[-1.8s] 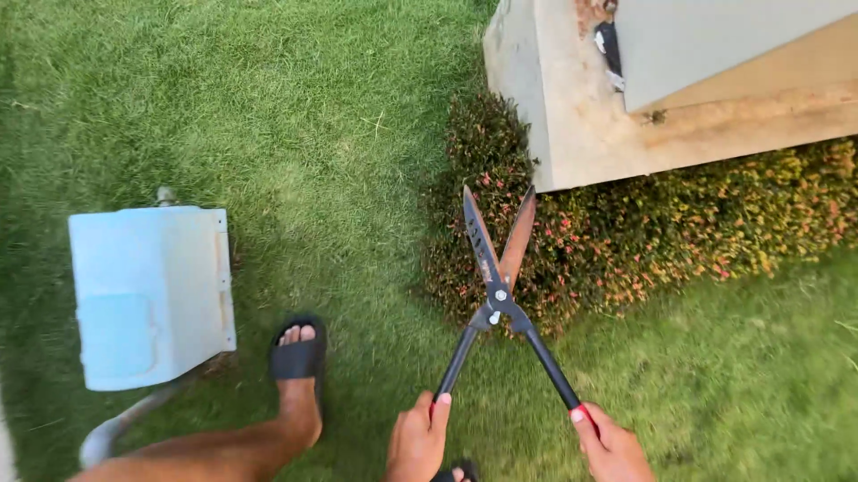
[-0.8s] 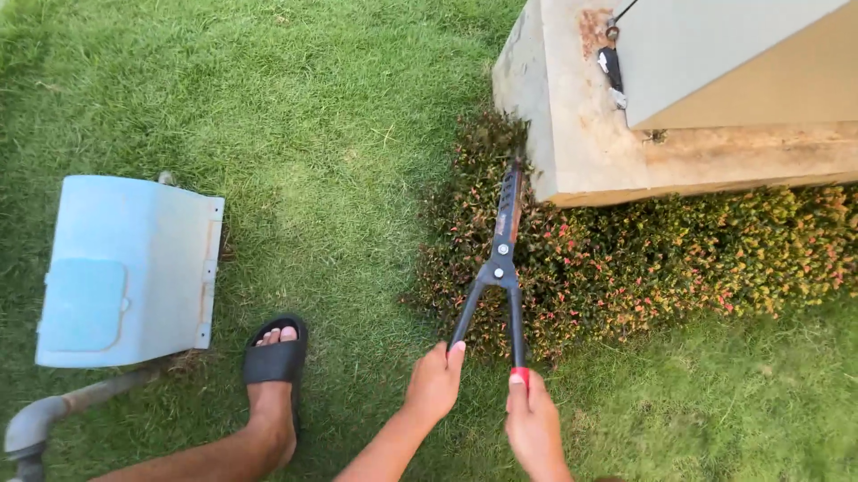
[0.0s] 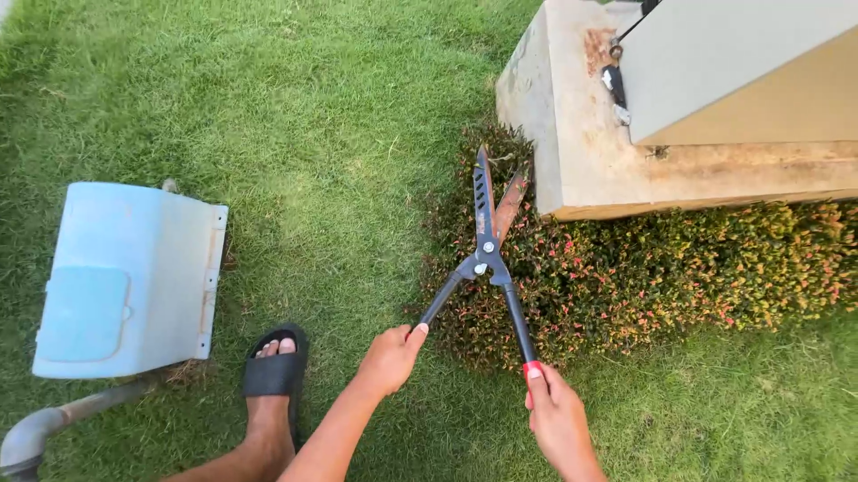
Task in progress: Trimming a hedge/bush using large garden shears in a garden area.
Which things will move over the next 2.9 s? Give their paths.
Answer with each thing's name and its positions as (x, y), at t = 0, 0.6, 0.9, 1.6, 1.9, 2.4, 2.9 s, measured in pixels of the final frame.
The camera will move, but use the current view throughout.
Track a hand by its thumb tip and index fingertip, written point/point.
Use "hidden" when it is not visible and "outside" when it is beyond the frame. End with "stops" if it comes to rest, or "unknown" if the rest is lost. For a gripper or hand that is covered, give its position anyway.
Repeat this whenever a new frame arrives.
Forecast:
hedge shears with red grips: (488, 250) (489, 231) (503, 227) (402, 292) (422, 292) (424, 281) (427, 281)
left hand: (424, 325)/(412, 353) (431, 310)/(422, 340) (469, 312)/(465, 340) (354, 368)/(358, 401) (367, 360)/(363, 397) (377, 348)/(369, 392) (382, 347)/(373, 392)
right hand: (532, 373)/(522, 373) (548, 351)/(542, 341) (526, 345)/(518, 350) (447, 420)/(457, 391) (450, 420)/(465, 388) (437, 394)/(455, 367) (451, 403)/(467, 366)

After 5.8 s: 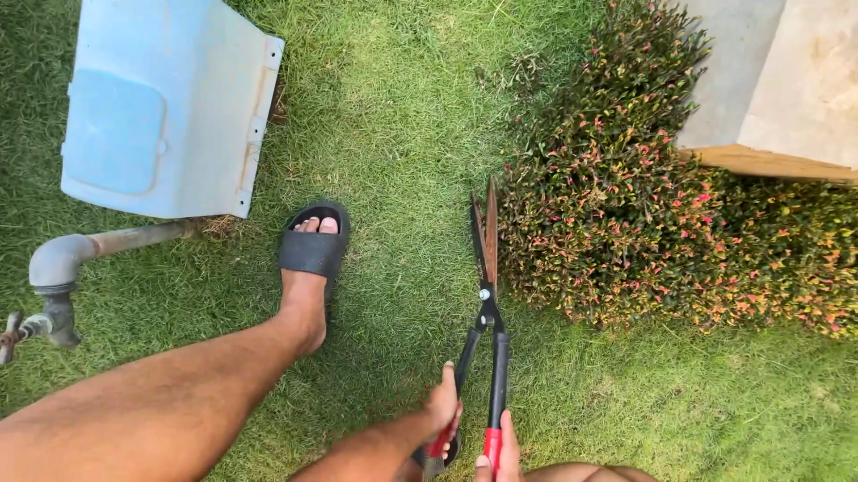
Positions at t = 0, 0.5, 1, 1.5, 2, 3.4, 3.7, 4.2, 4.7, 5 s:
hedge shears with red grips: (485, 299) (478, 314) (481, 299) (482, 281) (493, 273) (510, 223) (514, 223) (523, 215) (547, 186) (546, 175)
left hand: (446, 363)/(453, 407) (423, 362)/(421, 408) (422, 351)/(421, 389) (439, 354)/(447, 396) (434, 330)/(439, 372) (443, 292)/(443, 337) (454, 293)/(457, 337) (436, 255)/(429, 305) (460, 245)/(453, 294) (460, 239)/(450, 283)

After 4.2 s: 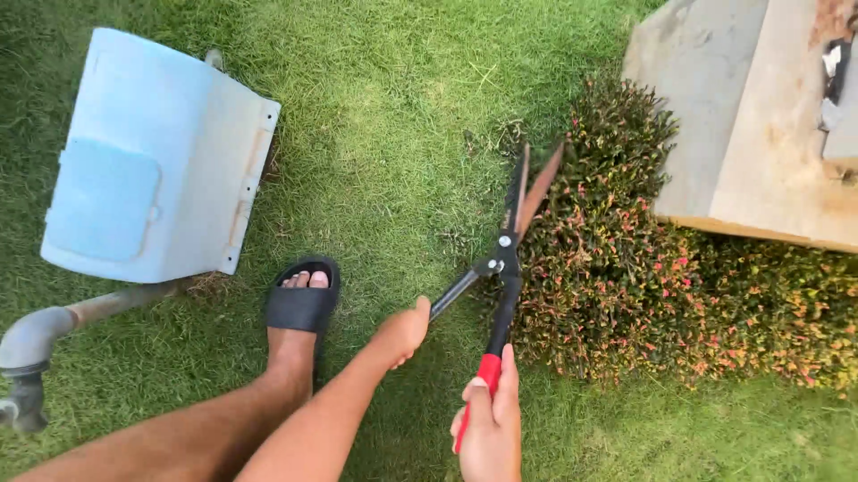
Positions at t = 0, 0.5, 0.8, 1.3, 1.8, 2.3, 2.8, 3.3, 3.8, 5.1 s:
hedge shears with red grips: (504, 245) (525, 217) (524, 207) (495, 149) (586, 205) (579, 177) (569, 103) (490, 287) (488, 348) (501, 330)
left hand: (422, 286)/(416, 336) (445, 275)/(439, 324) (444, 269)/(436, 313) (447, 258)/(457, 309) (495, 265)/(471, 301) (477, 260)/(459, 297) (473, 235)/(437, 265) (476, 385)/(461, 383) (461, 434)/(446, 435) (464, 419)/(453, 422)
right hand: (477, 374)/(508, 337) (478, 358)/(517, 324) (488, 340)/(522, 309) (521, 349)/(546, 301) (629, 358)/(627, 325) (607, 362)/(609, 317) (621, 289)/(599, 289) (577, 442)/(583, 401) (549, 451)/(539, 466) unknown

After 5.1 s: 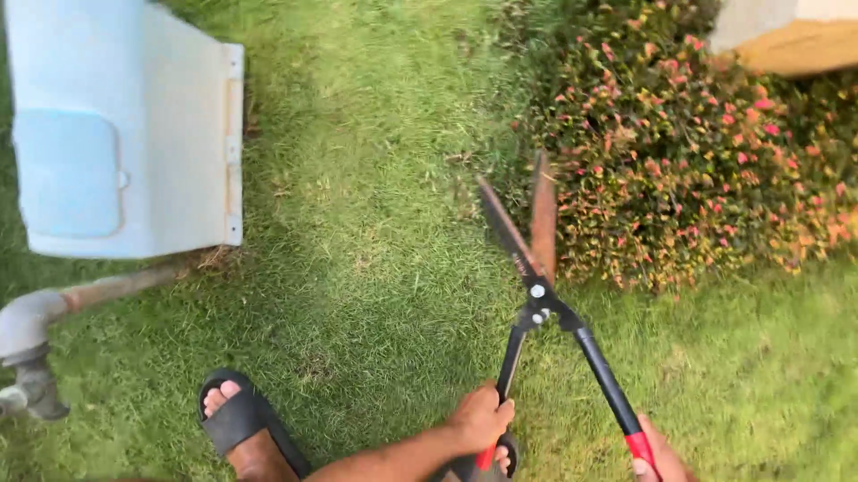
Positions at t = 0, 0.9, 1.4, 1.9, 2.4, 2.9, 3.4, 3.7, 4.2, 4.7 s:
hedge shears with red grips: (538, 295) (540, 272) (534, 250) (514, 263) (751, 154) hidden hidden hidden hidden hidden
left hand: (511, 405)/(498, 410) (497, 384)/(486, 378) (513, 374)/(498, 384) (436, 345)/(421, 330) (392, 477)/(341, 417) unknown

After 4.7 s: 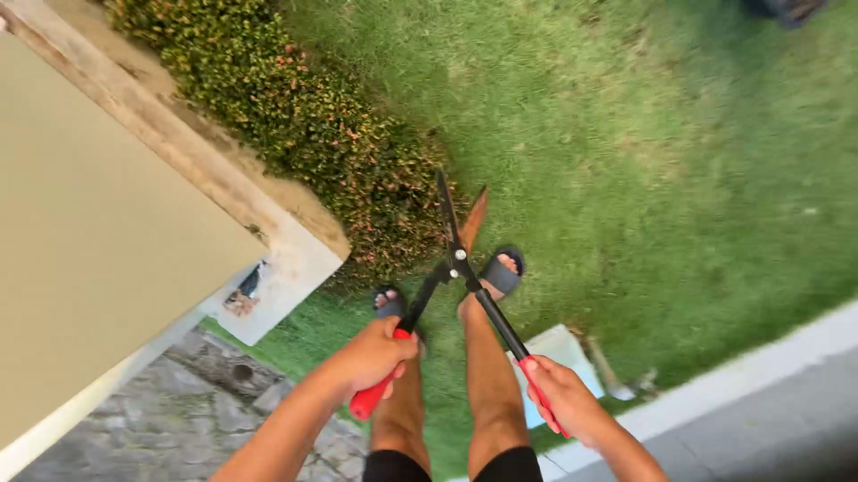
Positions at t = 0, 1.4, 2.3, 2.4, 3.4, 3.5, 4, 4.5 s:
hedge shears with red grips: (460, 257) (475, 242) (474, 223) (467, 230) (456, 203) (454, 204) (478, 241) (482, 240)
left hand: (418, 340)/(414, 331) (457, 302)/(449, 312) (456, 274)/(450, 282) (455, 281)/(450, 288) (419, 261)/(411, 270) (433, 265)/(426, 273) (440, 298)/(433, 303) (469, 303)/(465, 307)
right hand: (529, 359)/(518, 365) (516, 326)/(505, 332) (492, 297)/(483, 309) (490, 296)/(483, 309) (488, 287)/(482, 302) (477, 286)/(471, 301) (514, 333)/(504, 342) (507, 322)/(499, 335)

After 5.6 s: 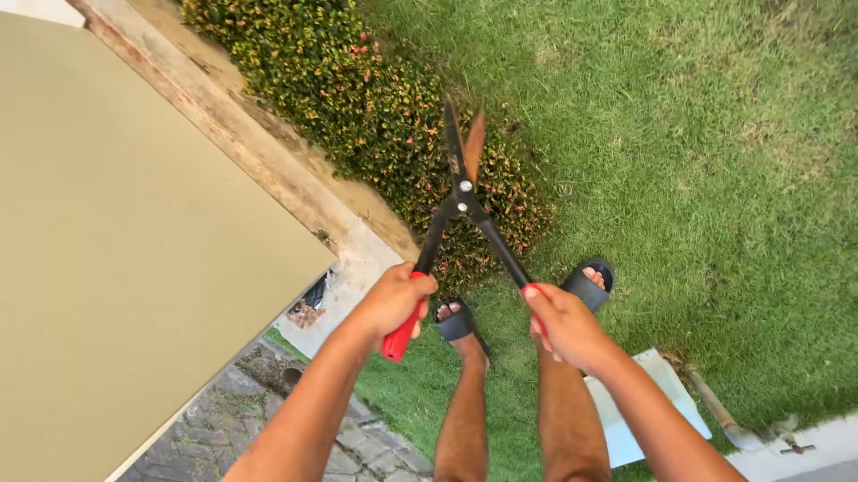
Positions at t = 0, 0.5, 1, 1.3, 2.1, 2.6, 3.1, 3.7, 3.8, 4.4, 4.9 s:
hedge shears with red grips: (465, 190) (468, 205) (478, 170) (498, 157) (506, 256) (517, 307) (522, 302) (491, 312) (499, 300) (475, 247) (460, 238)
left hand: (434, 280)/(429, 282) (444, 248)/(438, 258) (478, 236)/(472, 251) (461, 228)/(450, 240) (478, 377)/(465, 381) (493, 439)/(484, 449) (550, 463)/(545, 472) (543, 411)/(534, 407) (537, 387)/(535, 390) (503, 313)/(501, 319) (505, 289)/(505, 295)
right hand: (527, 287)/(520, 299) (531, 276)/(525, 292) (532, 253)/(524, 270) (574, 253)/(571, 278) (607, 362)/(610, 357) (648, 424)/(651, 403) (694, 365)/(684, 368) (617, 338)/(617, 333) (608, 328)/(610, 328) (556, 266)/(554, 264) (530, 267)/(527, 262)

